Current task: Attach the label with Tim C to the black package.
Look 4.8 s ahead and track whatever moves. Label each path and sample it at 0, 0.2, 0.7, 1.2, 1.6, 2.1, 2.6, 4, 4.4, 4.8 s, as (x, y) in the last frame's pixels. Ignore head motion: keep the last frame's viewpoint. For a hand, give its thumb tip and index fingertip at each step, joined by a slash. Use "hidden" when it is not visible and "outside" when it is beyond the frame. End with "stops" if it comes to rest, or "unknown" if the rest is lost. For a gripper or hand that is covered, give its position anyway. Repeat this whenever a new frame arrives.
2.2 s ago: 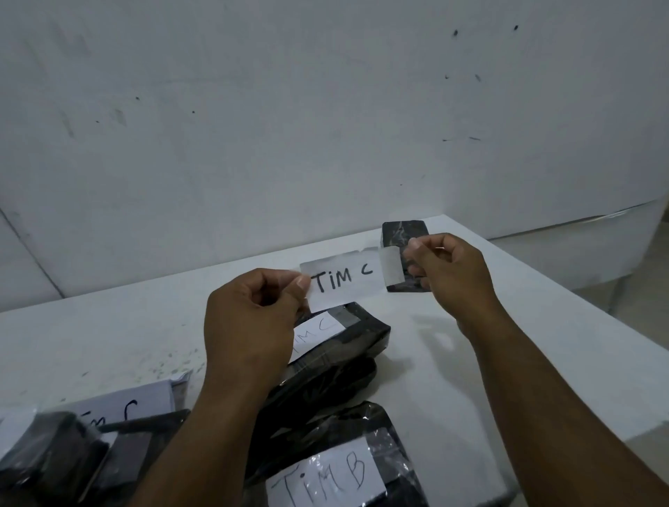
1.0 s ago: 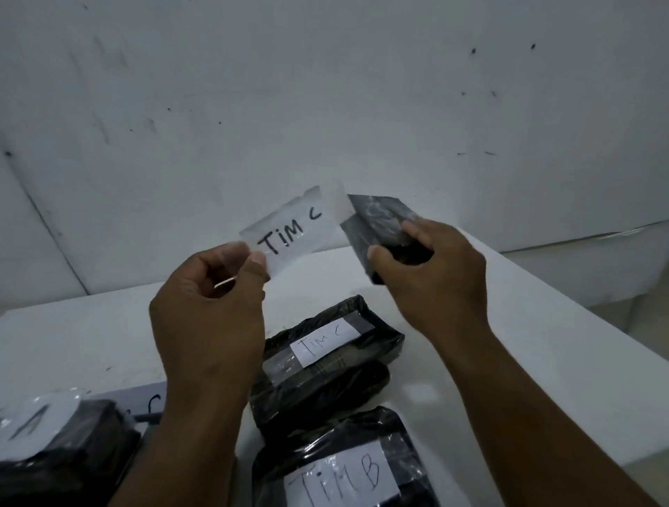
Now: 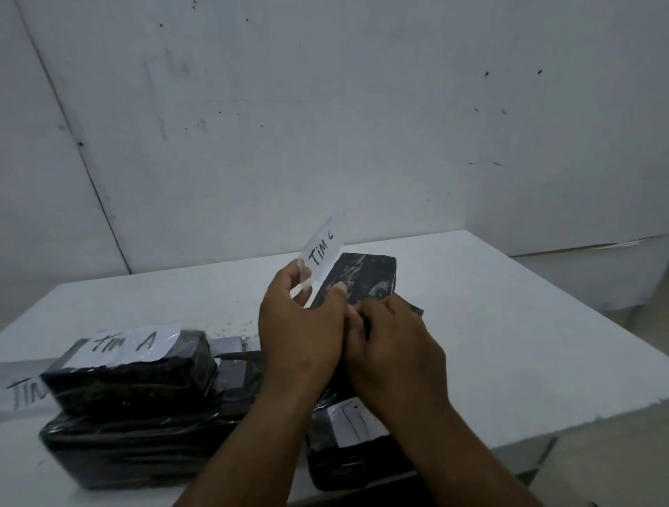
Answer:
white paper label reading Tim C: (321, 250) (318, 254) (336, 255) (346, 263) (352, 265) (355, 285) (354, 291) stops
long smooth black wrapped package: (359, 284) (353, 295) (364, 291) (358, 300) (361, 295) (361, 295) (360, 295) (356, 293) (350, 296) (352, 296)
left hand: (342, 278)/(307, 252) (338, 280)/(306, 256) (336, 274)/(320, 259) (311, 256)/(313, 259) (311, 256)/(319, 268) (321, 279)/(329, 289) (314, 287)/(308, 270) (345, 300)/(324, 271) (342, 306)/(334, 279) (344, 305)/(301, 277)
right hand: (348, 308)/(353, 320) (355, 273)/(374, 266) (374, 269)/(394, 261) (381, 290)/(386, 245) (387, 244)/(389, 253) (384, 262)/(386, 267) (380, 269)/(384, 273) (354, 302)/(382, 265) (351, 306)/(360, 274) (347, 306)/(381, 266)

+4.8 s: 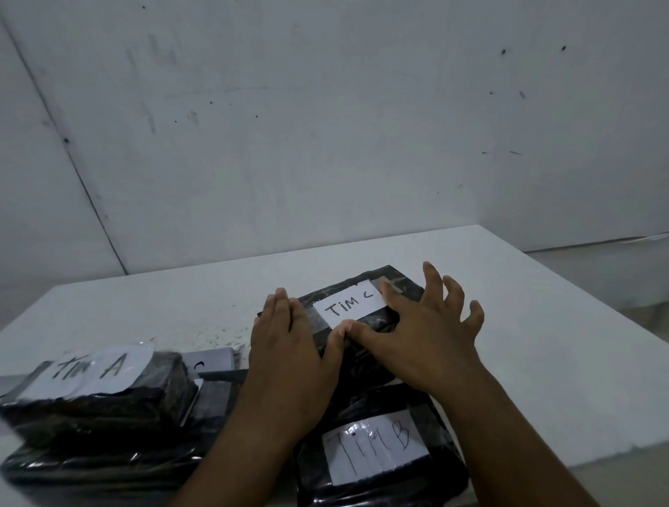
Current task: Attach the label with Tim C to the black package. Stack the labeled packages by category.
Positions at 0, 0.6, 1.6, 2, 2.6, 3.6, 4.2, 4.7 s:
white paper label reading Tim C: (350, 303) (345, 288) (310, 226) (326, 242) (348, 296) hidden hidden hidden
long smooth black wrapped package: (347, 312) (351, 298) (318, 235) (332, 251) (354, 309) (332, 294) (99, 273) outside
crinkled black package with faint Tim C label: (359, 368) (359, 368) (339, 339) (367, 308) (418, 234) (325, 234) (80, 193) outside
left hand: (339, 320)/(293, 286) (344, 348)/(275, 266) (324, 281)/(233, 221) (336, 302)/(249, 231) (347, 360)/(290, 262) (320, 329)/(271, 202) (67, 297)/(27, 211) outside
right hand: (344, 320)/(384, 271) (426, 279)/(415, 257) (382, 370)/(369, 278) (393, 344)/(413, 274) (411, 271)/(470, 234) (385, 231)/(378, 227) (175, 180)/(196, 176) outside

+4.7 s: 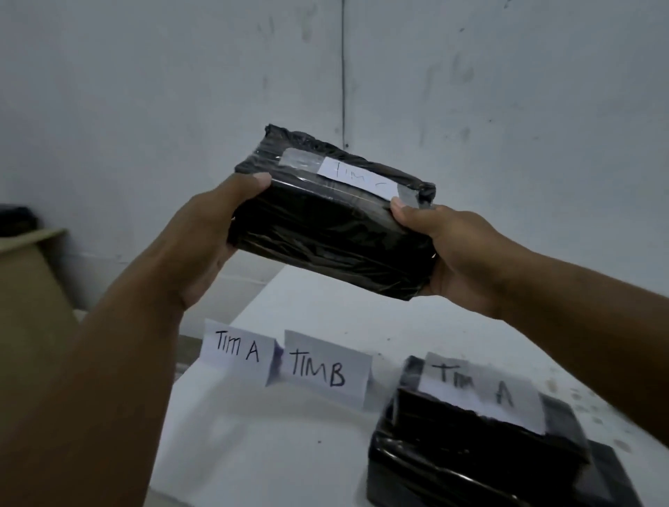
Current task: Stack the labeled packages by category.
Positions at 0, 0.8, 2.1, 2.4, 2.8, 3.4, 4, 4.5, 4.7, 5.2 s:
long smooth black wrapped package: (329, 261) (399, 285) (481, 337) stops
crinkled black package with faint Tim C label: (337, 204) (405, 249) (462, 297) stops
small black package labeled Tim A: (481, 423) (481, 423) (481, 423) (481, 423) (479, 415) (471, 409) (470, 389) (303, 204) (274, 200) (262, 252)
large black wrapped box: (481, 483) (481, 483) (481, 483) (481, 483) (481, 483) (450, 479) (448, 447) (318, 277) (292, 266) (279, 303)
left hand: (268, 186)/(289, 187) (363, 255)/(367, 256) (444, 243)/(444, 249) (486, 276)/(476, 274) (499, 404)/(453, 344) (456, 378)/(445, 402) (454, 357)/(504, 426) (259, 155)/(271, 206) (240, 167)/(245, 201) (236, 226)/(237, 256)
right hand: (390, 204)/(385, 211) (449, 255)/(442, 248) (506, 262)/(520, 257) (557, 291)/(541, 279) (643, 456)/(581, 386) (610, 415)/(566, 402) (607, 442)/(547, 399) (350, 190)/(379, 229) (308, 194)/(334, 225) (280, 240)/(305, 259)

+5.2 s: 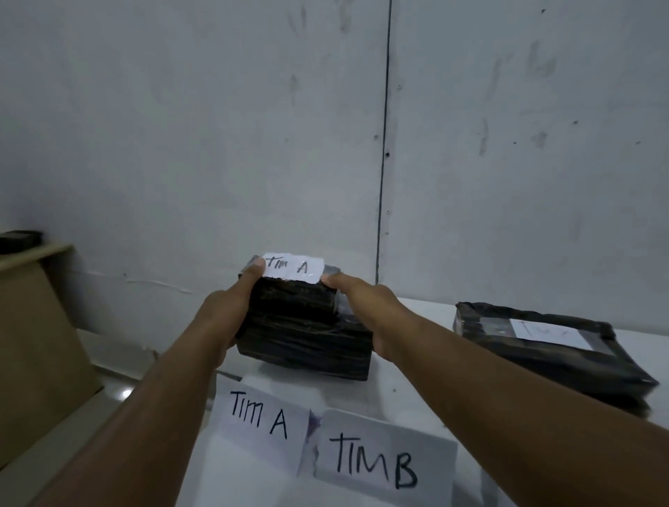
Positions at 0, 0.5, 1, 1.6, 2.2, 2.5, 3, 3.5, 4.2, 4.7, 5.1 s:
small black package labeled Tim A: (291, 284) (295, 291) (306, 292) stops
large black wrapped box: (305, 341) (306, 347) (272, 336) stops
flat black package with large Tim B label: outside outside outside outside outside outside outside outside (595, 301) (419, 295) (425, 302)
flat black package with bold Tim B label: outside outside outside outside outside outside outside outside (526, 363) (405, 349) (414, 350)
left hand: (262, 255)/(260, 289) (264, 262)/(266, 293) (333, 251)/(304, 243) unknown
right hand: (319, 275)/(344, 294) (326, 267)/(354, 299) (412, 282)/(436, 280) outside outside outside outside outside outside (446, 321)/(460, 293) (449, 321)/(460, 302)

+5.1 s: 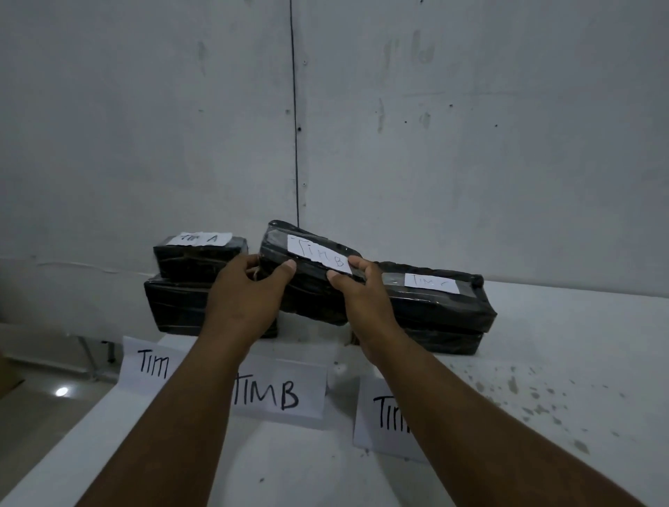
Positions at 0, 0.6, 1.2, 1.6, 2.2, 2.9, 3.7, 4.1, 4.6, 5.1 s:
long smooth black wrapped package: (434, 341) (434, 341) (434, 341) (434, 341) (392, 322) (507, 325) (495, 317) (495, 317) (495, 317) (517, 331)
crinkled black package with faint Tim C label: (431, 298) (431, 298) (431, 298) (431, 298) (431, 298) (520, 302) (515, 302) (515, 302) (515, 302) (506, 299)
flat black package with large Tim B label: (314, 259) (326, 264) (331, 268) (330, 268) (333, 285) (345, 307) (339, 291) (336, 292) stops
flat black package with bold Tim B label: (310, 303) (318, 301) (333, 305) (333, 307) (330, 318) (341, 337) (345, 326) (341, 327) (334, 330) (334, 330)
left hand: (289, 257)/(275, 254) (296, 270)/(297, 278) (308, 278)/(304, 280) (294, 286)/(298, 285) (294, 284)/(294, 287) (299, 311)/(303, 314) (333, 328)/(299, 279) (312, 331)/(307, 284) (395, 314)/(389, 296) (435, 328)/(427, 315)
right hand: (327, 273)/(342, 258) (329, 291)/(356, 260) (361, 319)/(375, 250) (383, 327)/(391, 254) (393, 325)/(389, 323) (401, 336)/(410, 294) (371, 337)/(363, 285) (374, 330)/(358, 288) (447, 304)/(449, 288) (535, 300)/(554, 294)

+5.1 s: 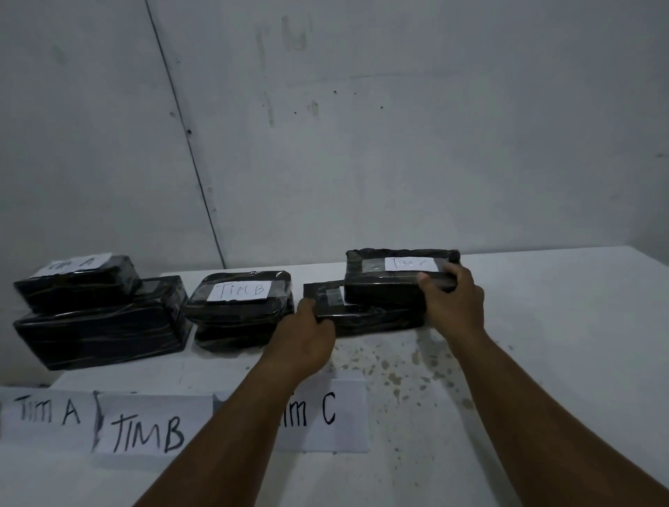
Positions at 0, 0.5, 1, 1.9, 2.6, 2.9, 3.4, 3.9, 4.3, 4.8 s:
long smooth black wrapped package: (364, 314) (365, 319) (374, 296) (371, 289) stops
crinkled black package with faint Tim C label: (402, 276) (366, 279) (372, 261) (374, 256) stops
flat black package with large Tim B label: (240, 297) (240, 297) (240, 297) (240, 297) (240, 297) (240, 297) (240, 297) (240, 295) (250, 283) (260, 263)
flat black package with bold Tim B label: (235, 336) (235, 336) (235, 336) (235, 336) (235, 336) (235, 336) (235, 336) (239, 337) (248, 317) (258, 293)
folded paper sign reading Tim C: (319, 414) (319, 414) (319, 414) (319, 414) (363, 414) (384, 416) (368, 422) stops
left hand: (326, 318)/(324, 305) (334, 296)/(316, 273) (348, 285)/(332, 255) (320, 337)/(305, 301) (338, 400)/(324, 366) (356, 400)/(342, 363) (321, 388)/(302, 347) (214, 337)/(211, 306) (236, 323)/(233, 298) (247, 302)/(235, 267)
right hand: (423, 274)/(443, 264) (372, 310)/(407, 265) (389, 298)/(415, 249) (373, 329)/(386, 305) (404, 382)/(407, 389) (428, 383)/(428, 389) (398, 370)/(409, 347) (253, 347)/(249, 299) (270, 308)/(257, 283) (280, 286)/(267, 262)

